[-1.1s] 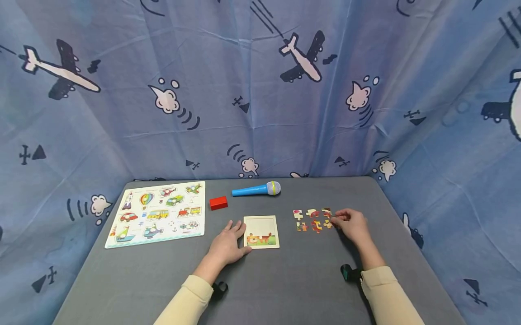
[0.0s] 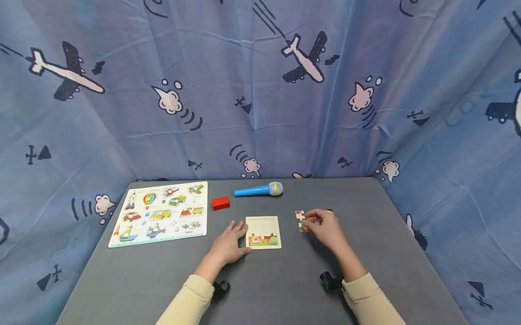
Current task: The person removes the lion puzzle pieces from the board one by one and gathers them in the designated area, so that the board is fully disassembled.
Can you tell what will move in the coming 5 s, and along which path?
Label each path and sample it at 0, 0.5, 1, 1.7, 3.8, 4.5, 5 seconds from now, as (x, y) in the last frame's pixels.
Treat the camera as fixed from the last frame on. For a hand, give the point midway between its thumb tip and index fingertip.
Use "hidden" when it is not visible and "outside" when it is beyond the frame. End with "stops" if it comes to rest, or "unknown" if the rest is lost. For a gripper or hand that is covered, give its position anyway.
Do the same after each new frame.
orange lion face jigsaw piece: (254, 240) (254, 240) (254, 240) (254, 238) (298, 238) (306, 240) (306, 240)
right hand: (312, 218) (296, 224) (275, 231) (261, 237) (307, 234) (315, 237) (317, 234)

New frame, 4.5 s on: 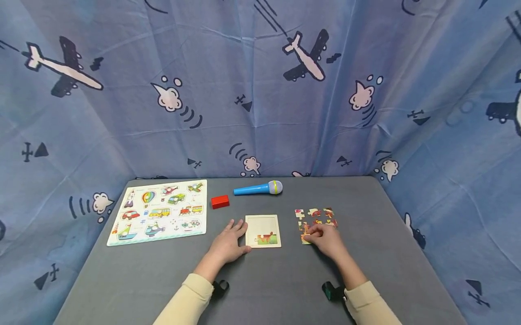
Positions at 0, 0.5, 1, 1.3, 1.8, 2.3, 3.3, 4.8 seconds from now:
orange and green jigsaw piece: (263, 239) (263, 239) (263, 239) (263, 239) (263, 239) (262, 239) (264, 236) (322, 236)
right hand: (315, 236) (317, 233) (309, 224) (294, 227) (272, 231) (267, 239) (269, 237) (333, 231)

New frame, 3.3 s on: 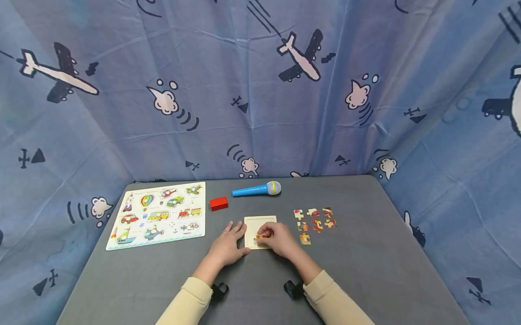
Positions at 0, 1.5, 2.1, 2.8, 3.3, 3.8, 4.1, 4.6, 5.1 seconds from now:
orange and green jigsaw piece: (262, 237) (321, 236) stops
right hand: (267, 238) (332, 231) (331, 234) (322, 226) (303, 227) (287, 231) (279, 234) (277, 238) (280, 234)

